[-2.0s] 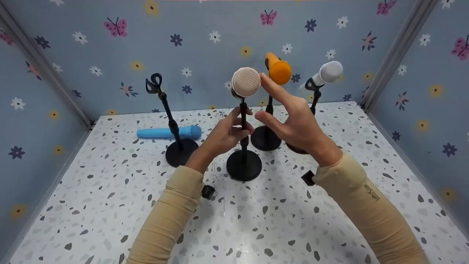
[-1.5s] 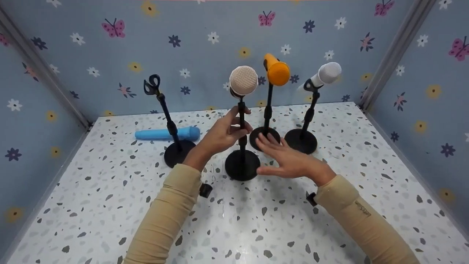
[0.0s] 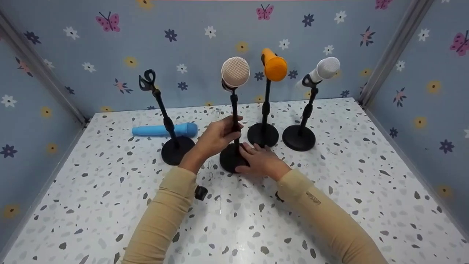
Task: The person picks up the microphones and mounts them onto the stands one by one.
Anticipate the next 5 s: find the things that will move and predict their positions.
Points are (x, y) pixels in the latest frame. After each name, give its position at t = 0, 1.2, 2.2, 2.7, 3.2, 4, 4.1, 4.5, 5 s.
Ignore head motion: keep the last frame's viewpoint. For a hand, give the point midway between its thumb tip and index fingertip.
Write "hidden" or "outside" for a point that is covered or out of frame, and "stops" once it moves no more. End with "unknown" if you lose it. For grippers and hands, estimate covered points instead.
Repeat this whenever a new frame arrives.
beige microphone: (235, 73) (239, 82) stops

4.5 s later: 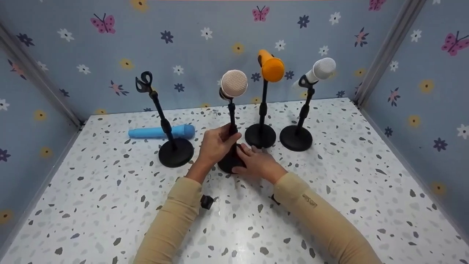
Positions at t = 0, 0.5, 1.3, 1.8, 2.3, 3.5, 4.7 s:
beige microphone: (233, 84) (233, 84) (233, 84) (233, 83) (233, 83) (216, 54) (215, 52)
black microphone stand: (233, 131) (233, 131) (233, 132) (233, 132) (233, 131) (221, 105) (221, 103)
left hand: (235, 129) (235, 131) (223, 154) unknown

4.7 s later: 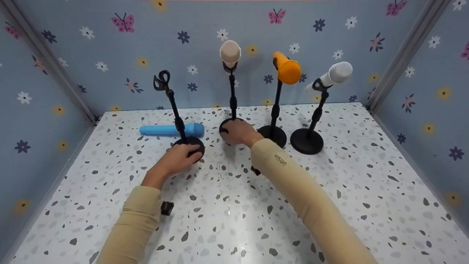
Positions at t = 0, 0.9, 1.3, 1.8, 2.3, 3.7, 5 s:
blue microphone: (172, 130) (173, 130) (186, 130) (195, 131) (193, 123) (210, 128) (225, 125)
left hand: (197, 145) (183, 145) unknown
right hand: (219, 131) (185, 128) (192, 129) (199, 131) (196, 115) (194, 124) (213, 121)

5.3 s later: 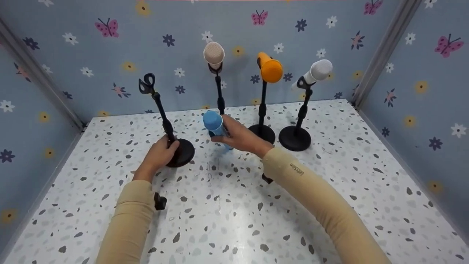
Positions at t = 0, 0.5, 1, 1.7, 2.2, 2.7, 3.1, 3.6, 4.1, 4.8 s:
blue microphone: (217, 128) (222, 127) (233, 125) (251, 118) (273, 105) (307, 91) (307, 89) (301, 84) (284, 80) (269, 78)
black microphone stand: (167, 126) (168, 127) (181, 131) (203, 137) (227, 141) (245, 143) (249, 143) stops
left hand: (172, 138) (174, 136) (186, 142) (208, 150) (229, 155) (244, 157) (248, 156) (250, 139) (252, 123) (253, 119)
right hand: (206, 125) (214, 129) (223, 125) (238, 122) (255, 108) (277, 92) (276, 89) (270, 83) (257, 81) (247, 82)

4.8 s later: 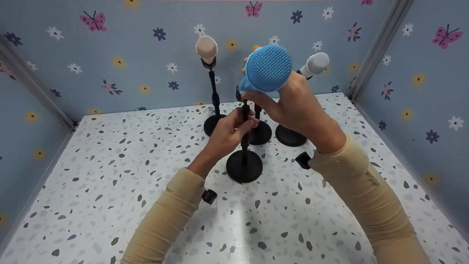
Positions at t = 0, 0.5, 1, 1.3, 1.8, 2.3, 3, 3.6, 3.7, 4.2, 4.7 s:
blue microphone: (263, 73) (252, 65) (257, 60) (255, 56) (255, 57) (252, 70) (254, 62) (247, 69) (248, 71) (248, 87) (249, 98)
left hand: (248, 116) (247, 117) (247, 103) (248, 109) (247, 111) (247, 110) (247, 122) (245, 123) (245, 123) (245, 121) (243, 117)
right hand: (241, 77) (238, 73) (238, 75) (237, 70) (235, 71) (236, 77) (235, 77) (231, 78) (232, 80) (234, 89) (234, 90)

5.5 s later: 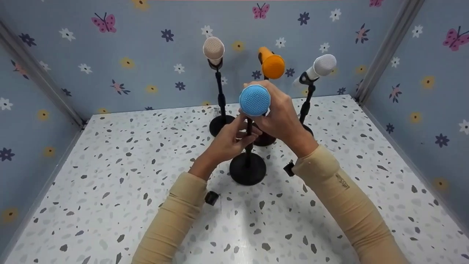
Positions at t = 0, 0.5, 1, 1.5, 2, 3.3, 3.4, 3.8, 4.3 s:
left hand: (249, 119) (251, 123) (250, 123) (251, 125) (251, 125) (250, 136) stops
right hand: (240, 93) (238, 93) (238, 93) (262, 113) (251, 162) unknown

